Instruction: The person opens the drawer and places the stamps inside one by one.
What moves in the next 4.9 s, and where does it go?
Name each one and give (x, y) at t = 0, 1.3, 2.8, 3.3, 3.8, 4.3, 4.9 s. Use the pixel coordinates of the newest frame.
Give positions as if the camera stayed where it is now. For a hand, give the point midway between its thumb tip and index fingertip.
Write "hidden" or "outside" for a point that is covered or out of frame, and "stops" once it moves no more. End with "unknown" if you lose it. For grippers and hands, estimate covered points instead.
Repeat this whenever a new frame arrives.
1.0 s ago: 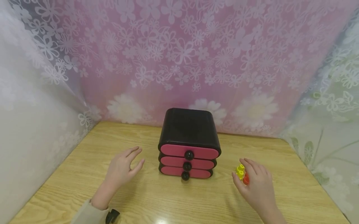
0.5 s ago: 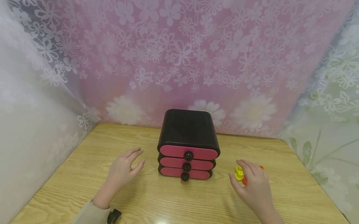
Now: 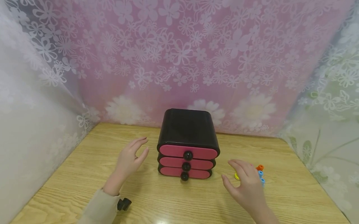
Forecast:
pink drawer with black knob: (188, 152) (188, 152) (188, 152) (187, 151) (188, 152) (188, 158) (188, 166)
left hand: (153, 144) (170, 132) (175, 132) stops
right hand: (229, 168) (195, 163) (190, 157) (190, 156) (190, 158) (190, 166) (190, 178)

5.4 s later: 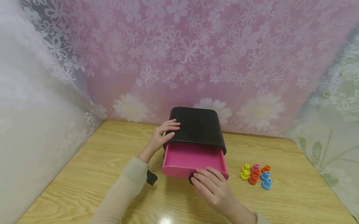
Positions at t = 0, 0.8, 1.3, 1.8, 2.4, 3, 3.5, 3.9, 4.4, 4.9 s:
right hand: (196, 182) (197, 185) (197, 186) (209, 181) (228, 174) (243, 170) (255, 167) (266, 166) (273, 168) (274, 172)

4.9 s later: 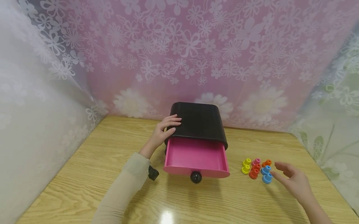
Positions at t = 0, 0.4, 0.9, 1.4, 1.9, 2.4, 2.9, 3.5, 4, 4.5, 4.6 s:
blue stamp: (268, 179) (268, 179) (268, 178) (268, 178) (267, 179) (268, 176) (267, 169) (254, 165) (240, 160) (224, 153) (220, 153)
right hand: (276, 167) (274, 172) (273, 176) (272, 177) (271, 177) (272, 175) (269, 167) (258, 165) (245, 160) (229, 153) (226, 153)

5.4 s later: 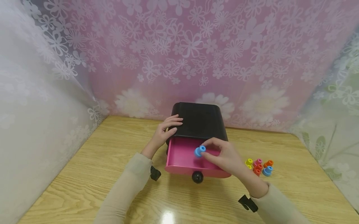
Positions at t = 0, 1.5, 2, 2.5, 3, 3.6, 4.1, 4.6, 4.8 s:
blue stamp: (200, 151) (190, 158) stops
right hand: (205, 151) (194, 158) (194, 158) (208, 151) (235, 149) (252, 156) (255, 161) (257, 166) (258, 167)

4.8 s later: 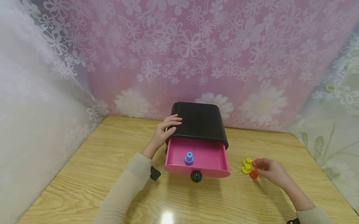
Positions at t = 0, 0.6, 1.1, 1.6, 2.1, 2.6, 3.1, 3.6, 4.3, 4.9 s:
red stamp: (254, 174) (254, 174) (254, 173) (256, 171) (255, 165) (249, 159) (241, 153) (230, 152) (214, 153) (209, 156)
right hand: (257, 166) (256, 171) (257, 172) (258, 169) (257, 163) (252, 158) (247, 154) (234, 151) (218, 152) (213, 156)

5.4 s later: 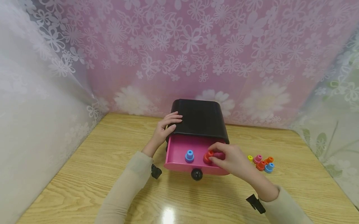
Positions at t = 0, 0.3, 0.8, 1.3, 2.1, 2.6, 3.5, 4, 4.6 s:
pink drawer with black knob: (197, 165) (197, 165) (197, 165) (197, 165) (197, 165) (197, 164) (197, 153) (197, 149) (197, 145)
right hand: (213, 157) (212, 157) (212, 158) (207, 162) (195, 183) (197, 180) (196, 165) (197, 160) (197, 153)

